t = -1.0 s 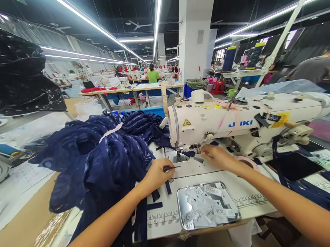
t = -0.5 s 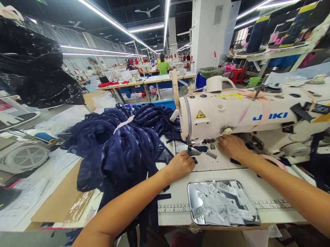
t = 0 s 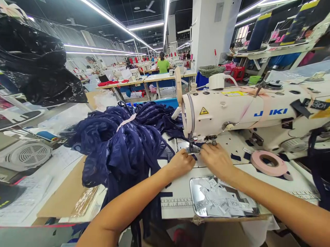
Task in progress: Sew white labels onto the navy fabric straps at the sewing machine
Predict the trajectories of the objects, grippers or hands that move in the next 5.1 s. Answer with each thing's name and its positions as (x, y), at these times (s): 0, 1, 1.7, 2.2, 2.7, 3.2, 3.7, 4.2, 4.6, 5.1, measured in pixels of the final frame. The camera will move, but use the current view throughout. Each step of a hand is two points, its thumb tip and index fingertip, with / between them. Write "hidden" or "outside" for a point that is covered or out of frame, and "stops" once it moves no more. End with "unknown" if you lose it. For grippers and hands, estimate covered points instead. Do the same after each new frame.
navy fabric strap: (194, 157) (195, 159) (195, 156) (195, 152) (194, 148) (194, 147) (192, 148) (191, 148) (190, 146) (188, 146)
small navy fabric tab: (199, 145) (197, 153) (198, 147) (196, 148) hidden hidden hidden hidden hidden (199, 146)
left hand: (191, 160)/(188, 163) (190, 161)/(189, 161) (192, 165)/(192, 165) (195, 160)/(196, 160) (195, 158)/(196, 157) (196, 156)/(195, 156) (186, 157)/(192, 154) (187, 159)/(192, 153) (185, 156)/(191, 151) (183, 152)/(184, 149)
right hand: (206, 152)/(205, 156) (195, 153)/(195, 158) (205, 156)/(194, 155) (206, 153)/(195, 151) (205, 152)/(194, 149) (203, 150)/(194, 147) (200, 158)/(194, 152) (198, 159)/(193, 153) (196, 159)/(193, 150) (198, 150)/(196, 145)

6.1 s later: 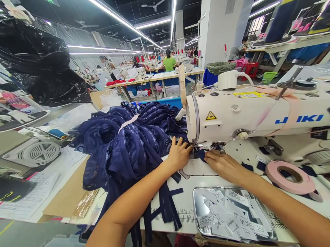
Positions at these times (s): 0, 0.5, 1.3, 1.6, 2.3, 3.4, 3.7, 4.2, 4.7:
tied bundle of navy fabric straps: (127, 142) (127, 142) (127, 142) (126, 148) (115, 163) (119, 146) stops
navy fabric strap: (194, 151) (195, 151) (186, 146) (187, 147) hidden hidden hidden hidden hidden
left hand: (188, 153)/(192, 148) (190, 150)/(192, 148) (176, 150)/(176, 151) (145, 154)/(150, 151) (161, 183)/(163, 195) (198, 167)/(198, 170) (202, 166)/(203, 169) (203, 167)/(200, 169) (204, 169)/(200, 171)
right hand: (211, 161)/(207, 165) (210, 161)/(206, 164) (218, 155)/(207, 154) (218, 156)/(208, 156) (155, 149)/(156, 144) (247, 188)/(248, 193) (249, 199)/(248, 200) (249, 191)/(247, 195) (248, 194)/(244, 198)

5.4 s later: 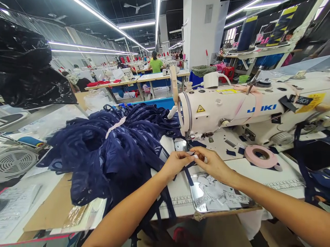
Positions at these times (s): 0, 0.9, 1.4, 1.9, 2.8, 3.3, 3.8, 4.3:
navy fabric strap: (190, 156) (190, 160) (179, 155) (192, 154) (187, 158) (191, 156) stops
small navy fabric tab: hidden hidden hidden hidden (194, 155) (196, 153) (195, 151) (194, 146)
white label: (195, 156) (194, 158) (185, 152) hidden hidden hidden hidden hidden
left hand: (197, 157)/(195, 161) (197, 161)/(194, 162) (186, 153)/(185, 158) (191, 157)/(188, 159) (185, 161)/(183, 165) (188, 158)/(187, 161) (188, 159)/(186, 161) (188, 165)/(188, 164)
right hand: (195, 158)/(190, 153) (195, 158)/(202, 161) (211, 129)/(208, 129) (216, 124)/(211, 122) (196, 154)/(196, 158) (193, 152)/(195, 157) (194, 155)/(191, 157) (200, 157)/(191, 158)

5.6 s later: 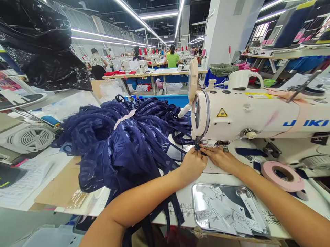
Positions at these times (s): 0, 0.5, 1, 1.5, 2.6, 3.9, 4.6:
navy fabric strap: (199, 149) (199, 147) (195, 146) (195, 146) (197, 147) (196, 147) (188, 138)
left hand: (202, 161)/(201, 158) (199, 158)/(199, 157) (191, 160)/(197, 156) (189, 162)/(197, 155) (190, 149)/(192, 145) (192, 146)/(192, 143) (171, 142)/(168, 145)
right hand: (210, 153)/(200, 150) (208, 152)/(200, 150) (202, 165)/(198, 155) (200, 165)/(197, 153) (212, 161)/(207, 160) (210, 159)/(204, 161) (220, 153)/(210, 151)

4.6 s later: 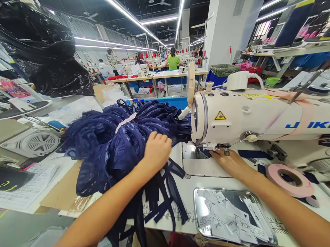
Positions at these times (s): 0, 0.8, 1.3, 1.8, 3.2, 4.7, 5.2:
tied bundle of navy fabric straps: (125, 141) (116, 154) (103, 170) (117, 144) (118, 147) stops
navy fabric strap: hidden hidden hidden (173, 147) (199, 160) (198, 168) (201, 167)
left hand: (171, 145)/(168, 148) (153, 162)/(158, 157) (139, 208)/(139, 221) (169, 149)/(168, 151) (201, 163)/(200, 163) (208, 168)/(203, 167) (210, 170)/(204, 169)
right hand: (222, 156)/(211, 154) (205, 170)/(202, 175) (154, 144)/(159, 135) (176, 149)/(172, 144) (253, 198)/(252, 199) (205, 161)/(208, 167) (207, 163)/(210, 169)

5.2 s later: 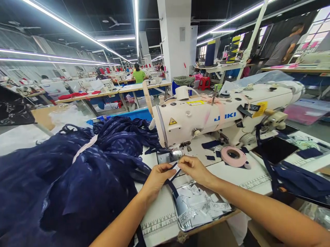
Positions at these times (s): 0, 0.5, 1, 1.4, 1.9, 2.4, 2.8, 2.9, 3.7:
navy fabric strap: (173, 170) (169, 156) (174, 170) (172, 171) (172, 171) (176, 169) (176, 169) (176, 168) (172, 170)
small navy fabric tab: hidden hidden (203, 146) (184, 163) (181, 166) (180, 165) (181, 165) (181, 165) (181, 161)
left hand: (179, 170)/(177, 171) (167, 159)/(168, 164) (170, 172)/(168, 177) (169, 174)/(167, 178) (169, 174)/(168, 179) (172, 171)/(171, 175) (172, 173)/(171, 176) (172, 173)/(171, 177) (170, 179)/(168, 180)
right hand: (177, 165)/(181, 169) (199, 152)/(201, 150) (203, 146)/(200, 148) (187, 157)/(186, 156) (184, 162)/(184, 168) (177, 163)/(181, 169) (177, 163)/(180, 170) (177, 163)/(180, 170) (184, 171)/(176, 172)

